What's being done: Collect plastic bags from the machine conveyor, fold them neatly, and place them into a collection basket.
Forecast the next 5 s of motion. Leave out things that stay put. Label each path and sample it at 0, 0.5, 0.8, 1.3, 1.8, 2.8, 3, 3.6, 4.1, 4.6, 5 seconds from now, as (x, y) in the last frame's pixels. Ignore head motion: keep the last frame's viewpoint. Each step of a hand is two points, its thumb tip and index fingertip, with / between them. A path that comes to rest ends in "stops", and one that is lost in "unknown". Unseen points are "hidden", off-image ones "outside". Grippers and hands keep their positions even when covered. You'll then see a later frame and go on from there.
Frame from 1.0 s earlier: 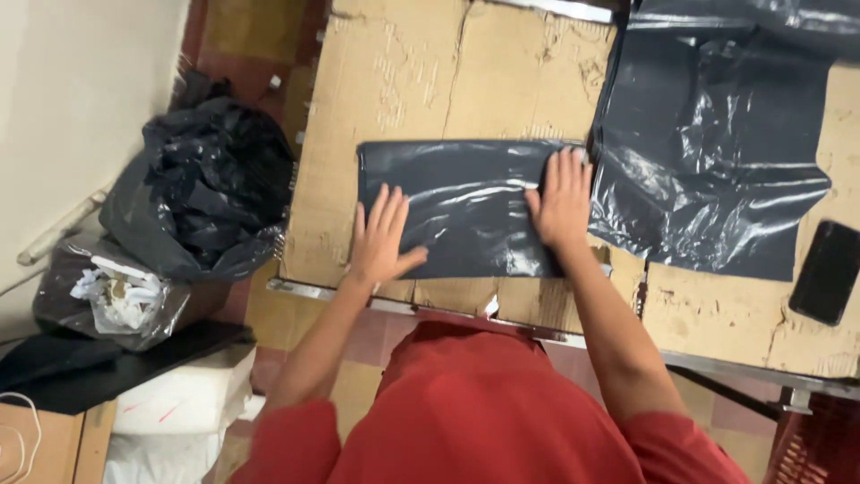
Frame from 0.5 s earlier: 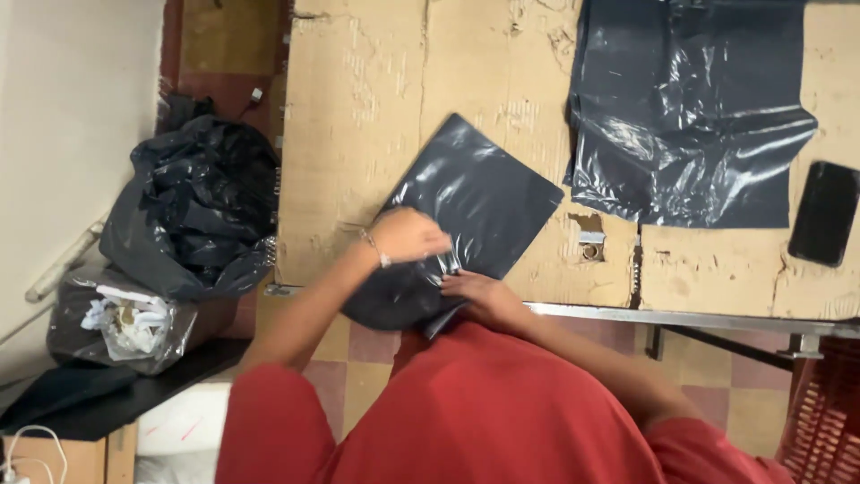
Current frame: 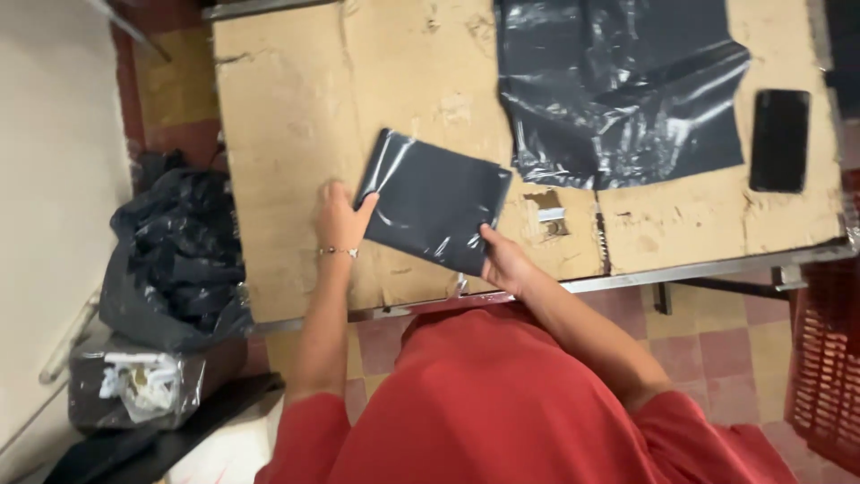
folded black plastic bag: (433, 202) (371, 187) stops
black plastic bag: (618, 87) (618, 87) (622, 53) (645, 63) (718, 206) (580, 58) (595, 55) (598, 68) (588, 80) (611, 139) (606, 146)
left hand: (373, 197)/(347, 195) (443, 133)/(425, 130) (528, 94)/(505, 106) (547, 136)/(523, 111) (543, 325)/(578, 308) (493, 91)/(465, 88) (518, 167)/(483, 156) (624, 138)/(609, 91) (612, 106)/(601, 78) (464, 89)/(489, 92) (533, 198)/(524, 161)
right hand: (478, 225)/(466, 230) (718, 73)/(754, 61) (728, 52)/(749, 31) (743, 116)/(745, 85) outside (671, 22)/(690, 15) (689, 121)/(712, 102) (672, 28)/outside outside (720, 144)/(721, 144) (700, 219)/(688, 169)

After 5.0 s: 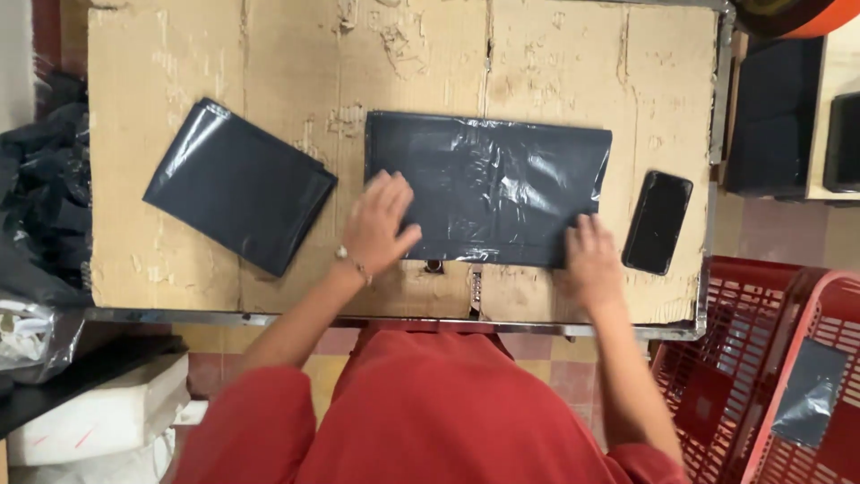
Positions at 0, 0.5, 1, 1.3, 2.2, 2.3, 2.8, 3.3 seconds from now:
folded black plastic bag: (239, 186) (239, 186) (239, 186) (239, 186) (239, 186) (239, 186) (257, 221) (608, 359)
black plastic bag: (486, 191) (489, 220) (540, 212) (555, 233) (251, 185) (250, 182) (259, 216) (615, 360)
left hand: (411, 225)/(404, 188) (486, 296)/(473, 285) (494, 186)/(476, 179) (522, 200)/(518, 190) (214, 154)/(184, 136) (227, 152)/(199, 129) (242, 205)/(240, 175) (591, 418)/(590, 402)
right hand: (562, 278)/(560, 228) (461, 298)/(461, 271) (566, 261)/(548, 258) (566, 266)/(564, 254) (296, 223)/(310, 184) (266, 248)/(245, 212) (293, 246)/(330, 177) (670, 415)/(653, 408)

